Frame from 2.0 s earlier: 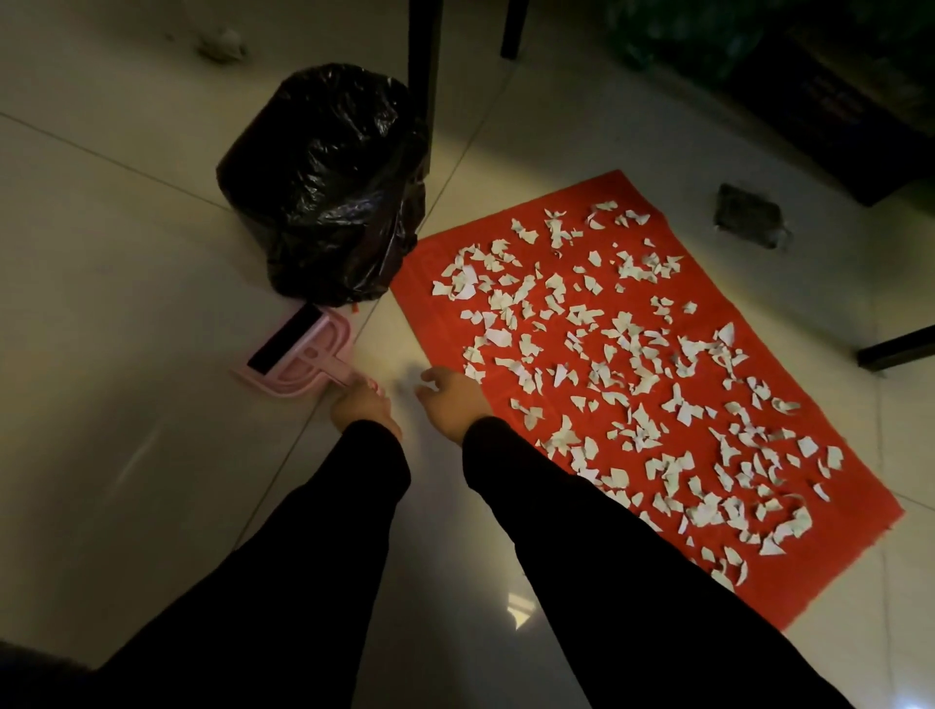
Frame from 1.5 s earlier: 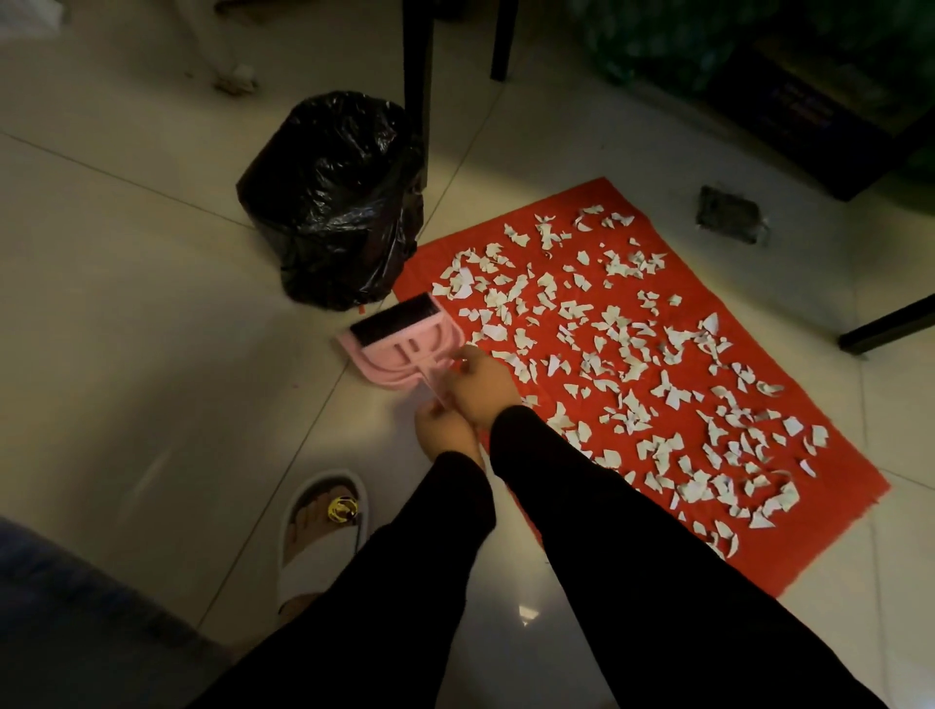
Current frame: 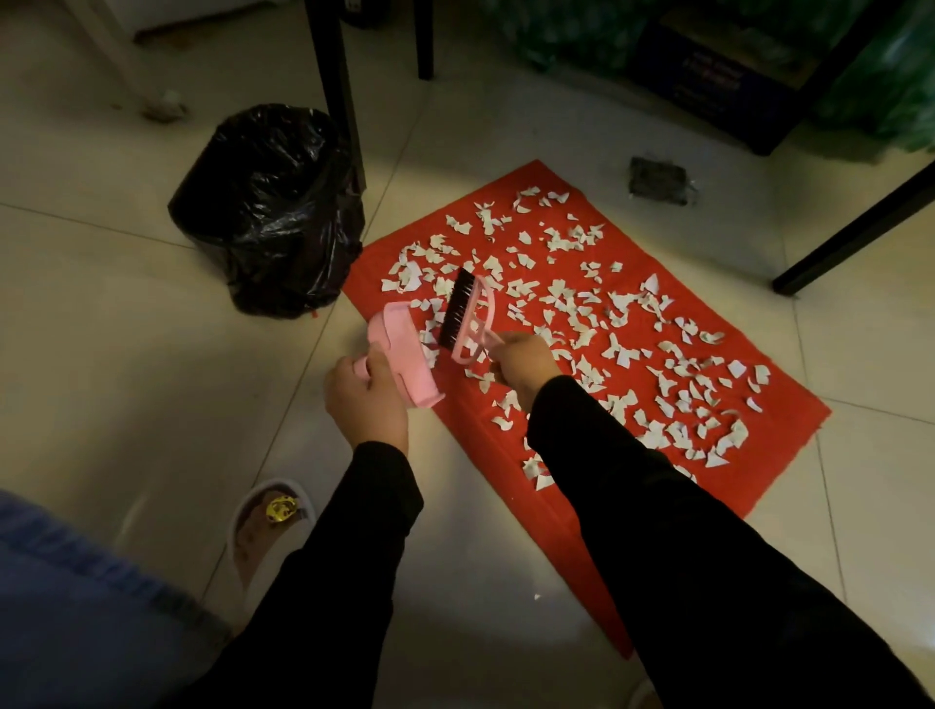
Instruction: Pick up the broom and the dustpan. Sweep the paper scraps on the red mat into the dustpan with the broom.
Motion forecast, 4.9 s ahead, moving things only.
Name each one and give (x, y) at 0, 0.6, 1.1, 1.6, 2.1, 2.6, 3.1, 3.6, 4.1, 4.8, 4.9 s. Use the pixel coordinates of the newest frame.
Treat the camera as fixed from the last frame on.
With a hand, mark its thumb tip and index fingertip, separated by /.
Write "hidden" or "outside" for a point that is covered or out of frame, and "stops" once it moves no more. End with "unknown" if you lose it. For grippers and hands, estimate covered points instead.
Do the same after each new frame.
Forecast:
small pink dustpan: (403, 355) (410, 383) (447, 406) (461, 405) (465, 414) (454, 406) (473, 426) (500, 460) (510, 487) (526, 505) (524, 506)
pink hand broom with black bristles: (469, 317) (480, 365) (485, 388) (516, 360) (520, 377) (496, 384) (516, 388) (539, 424) (540, 460) (553, 464) (562, 439)
left hand: (364, 346)/(372, 365) (353, 358)/(361, 364) (418, 360)/(424, 376) (451, 357)/(446, 367) (453, 361)/(450, 374) (448, 358)/(440, 370) (468, 379)/(455, 393) (495, 427)/(480, 432) (508, 464)/(494, 471) (532, 511)/(510, 489) (530, 513)/(511, 491)
right hand: (489, 337)/(480, 348) (519, 330)/(510, 329) (508, 363)/(502, 356) (545, 336)/(535, 328) (551, 346)/(536, 346) (523, 350)/(514, 350) (543, 358)/(537, 351) (562, 398)/(554, 388) (563, 430)/(552, 419) (579, 430)/(568, 424) (585, 416)/(576, 408)

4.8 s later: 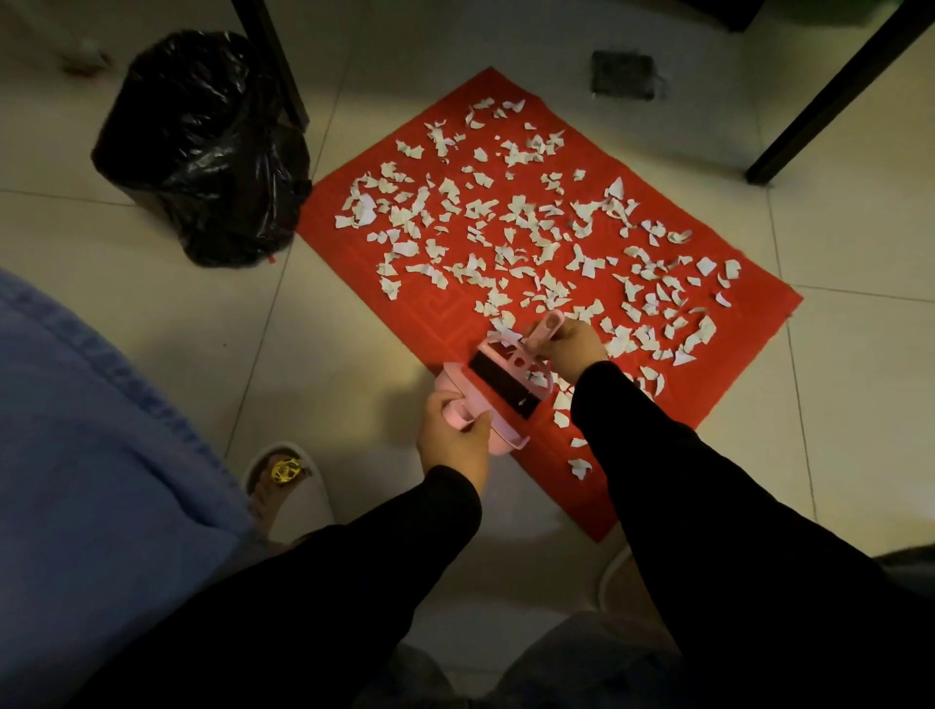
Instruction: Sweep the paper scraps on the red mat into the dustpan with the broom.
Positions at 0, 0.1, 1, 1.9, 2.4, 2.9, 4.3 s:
small pink dustpan: (481, 411) (480, 412) (476, 402) (457, 350) (462, 314) (443, 309) (389, 326)
pink hand broom with black bristles: (513, 374) (519, 349) (516, 333) (518, 319) (508, 301) (494, 296) (486, 289)
white paper scraps: (529, 249) (531, 248) (527, 240) (527, 241) (519, 234) (517, 235) (511, 228)
left hand: (487, 415)/(464, 397) (485, 417)/(465, 399) (482, 401)/(468, 386) (454, 355)/(436, 335) (462, 316)/(437, 302) (447, 325)/(425, 306) (379, 323)/(360, 312)
right hand: (534, 338)/(525, 335) (539, 322)/(531, 317) (541, 306)/(532, 298) (548, 282)/(538, 287) (536, 277)/(527, 274) (530, 267)/(523, 259) (514, 261)/(513, 254)

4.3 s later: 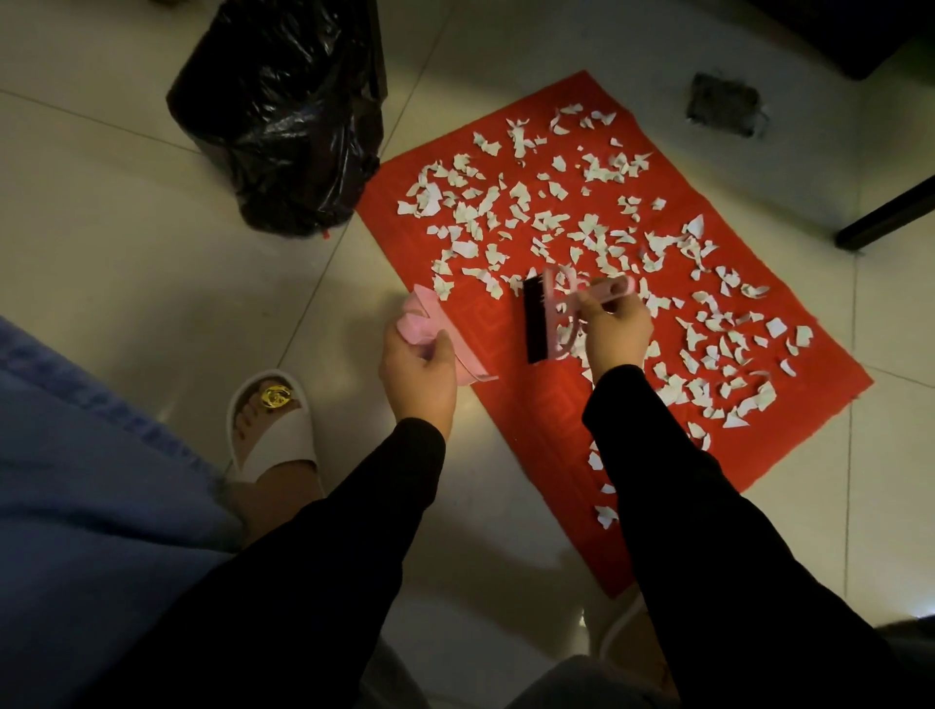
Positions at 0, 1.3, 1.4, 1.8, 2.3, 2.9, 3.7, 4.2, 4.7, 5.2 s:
small pink dustpan: (446, 338) (431, 306) (436, 309) (455, 324) (487, 361) (540, 403) (564, 418) (562, 434) stops
pink hand broom with black bristles: (551, 314) (500, 287) (487, 305) (546, 286) (568, 303) (601, 320) (643, 389) (617, 429) (640, 388) (647, 392)
white paper scraps: (593, 256) (587, 242) (590, 242) (592, 244) (598, 244) (610, 254) (632, 273) (621, 283) stops
left hand: (437, 333)/(418, 317) (420, 298)/(407, 286) (426, 302)/(411, 286) (450, 314)/(433, 297) (495, 352)/(474, 327) (551, 395)/(530, 368) (559, 406)/(551, 379) (560, 424)/(549, 400) stops
right hand: (589, 292)/(587, 284) (530, 250)/(525, 256) (516, 263)/(513, 271) (586, 257)/(578, 261) (610, 279)/(597, 278) (642, 299)/(630, 292) (666, 332)/(682, 351) (657, 368)/(656, 391) (686, 351)/(679, 365) (689, 348)/(686, 364)

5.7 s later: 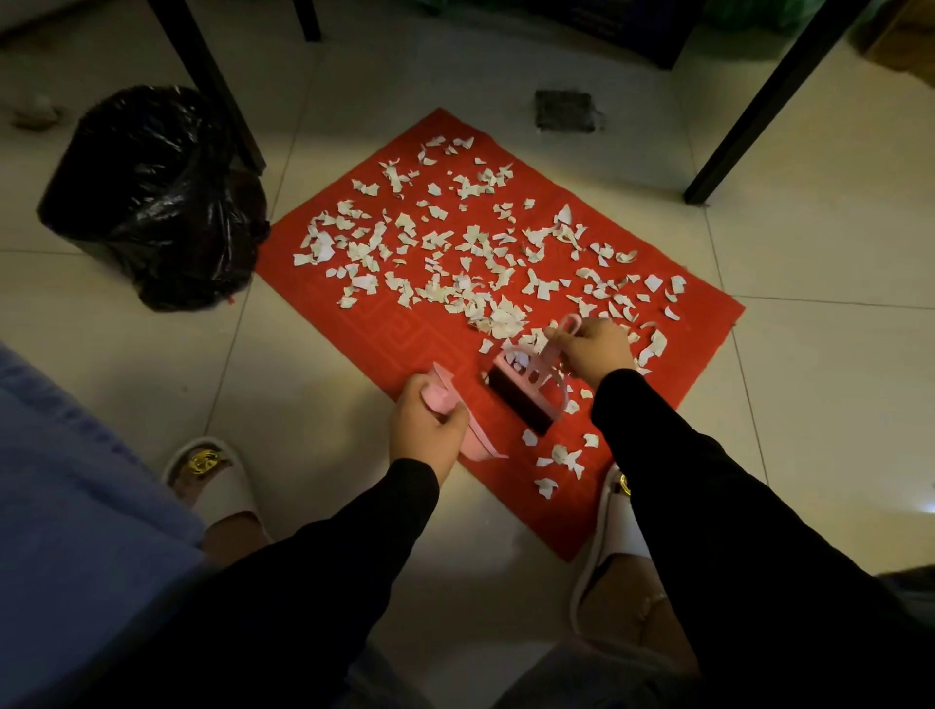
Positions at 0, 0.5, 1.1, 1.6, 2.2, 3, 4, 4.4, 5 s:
small pink dustpan: (462, 415) (487, 455) (499, 469) (489, 469) (501, 479) (510, 490) (513, 484) (513, 479) (509, 476)
pink hand broom with black bristles: (527, 387) (525, 404) (528, 383) (528, 383) (539, 456) (554, 450) (565, 438) (567, 388) (557, 387)
left hand: (461, 406)/(448, 390) (498, 446)/(482, 438) (518, 474)/(496, 439) (505, 471)/(487, 443) (515, 483)/(500, 462) (519, 487)/(502, 475) (525, 487)/(506, 466) (525, 484)/(507, 460) (521, 479)/(503, 455)
right hand: (546, 326)/(556, 348) (544, 358)/(552, 368) (549, 345)/(554, 360) (549, 350)/(555, 364) (563, 399)/(574, 414) (568, 404)/(575, 414) (579, 391)/(586, 399) (590, 359)/(594, 363) (578, 352)/(585, 359)

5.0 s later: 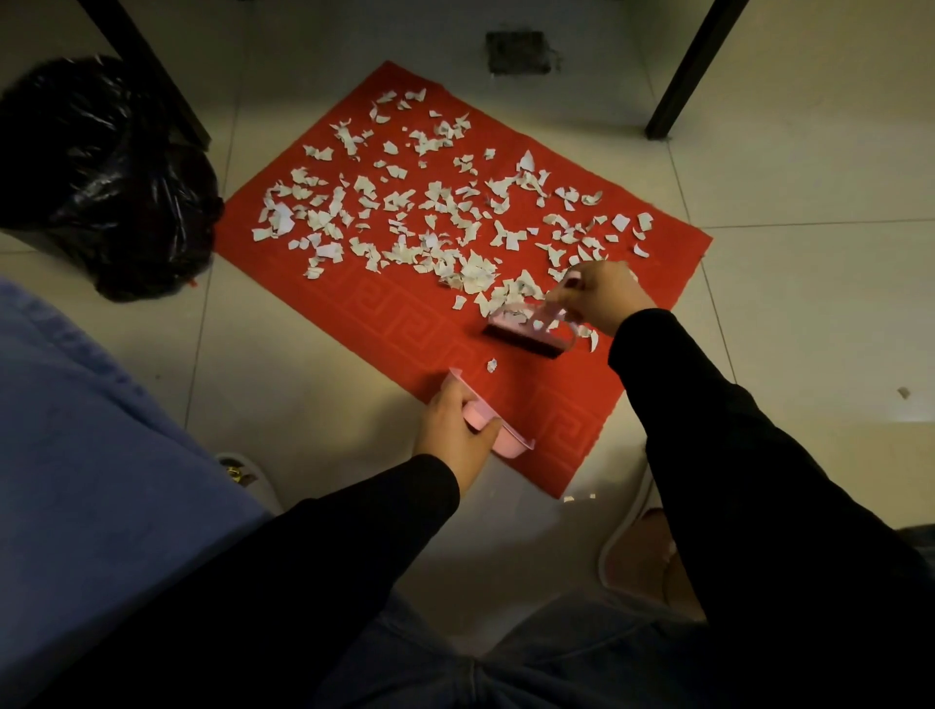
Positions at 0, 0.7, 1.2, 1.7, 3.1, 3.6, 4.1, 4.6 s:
small pink dustpan: (488, 418) (480, 402) (473, 387) (471, 327) (538, 296) (533, 300) stops
pink hand broom with black bristles: (529, 329) (522, 362) (529, 276) (554, 279) (626, 301) (595, 296) (628, 309) (586, 284)
white paper scraps: (450, 231) (448, 229) (446, 227) (447, 218) (462, 214) stops
left hand: (500, 419)/(480, 399) (490, 403)/(468, 391) (483, 385)/(459, 372) (478, 339)/(462, 319) (539, 294)/(525, 264) (531, 297)/(514, 267) stops
right hand: (546, 292)/(554, 299) (531, 319)/(534, 326) (546, 245)/(550, 248) (583, 236)/(574, 238) (642, 263)/(655, 255) (612, 285)/(618, 265) (651, 273)/(657, 271) (614, 262)/(615, 254)

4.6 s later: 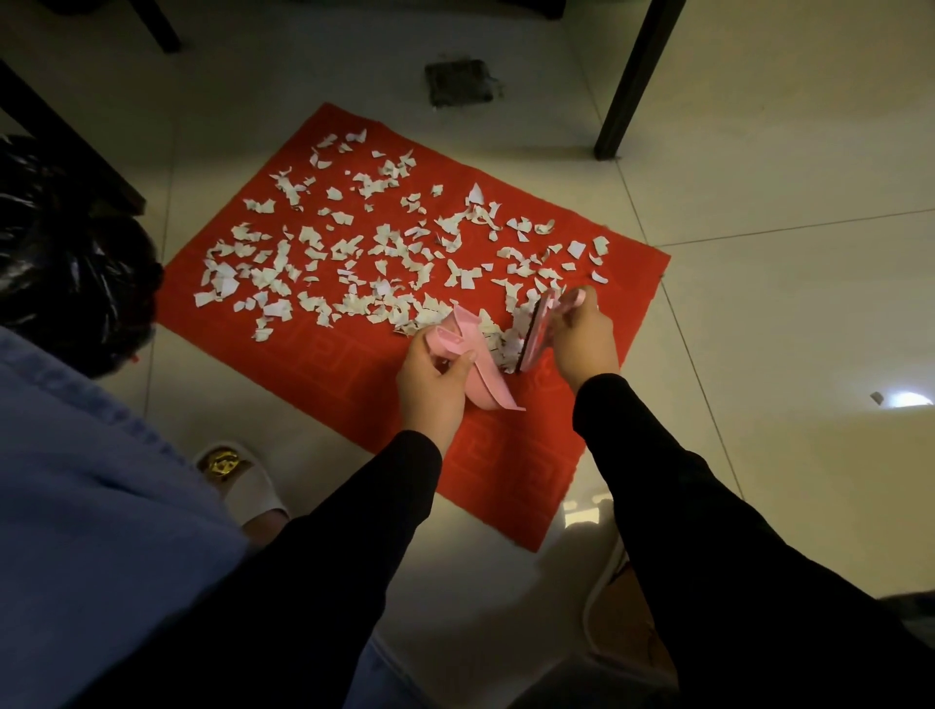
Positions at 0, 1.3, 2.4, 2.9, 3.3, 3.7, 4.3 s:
small pink dustpan: (475, 360) (442, 353) (508, 281) (498, 277) (508, 284) (495, 288) (489, 277)
pink hand broom with black bristles: (538, 330) (525, 320) (586, 274) (568, 278) (600, 265) (549, 286) (569, 263)
white paper scraps: (400, 268) (392, 267) (414, 238) (411, 239) (418, 241) (417, 240) (409, 244)
left hand: (471, 354)/(451, 326) (440, 345)/(419, 322) (499, 283)/(488, 263) (490, 281)/(479, 263) (496, 287)/(484, 268) (482, 287)/(465, 269) (473, 279)/(459, 260)
right hand: (563, 307)/(565, 296) (542, 297)/(535, 303) (570, 302)/(565, 255) (582, 294)/(572, 259) (617, 264)/(615, 256) (569, 268)/(564, 264) (605, 234)/(598, 224)

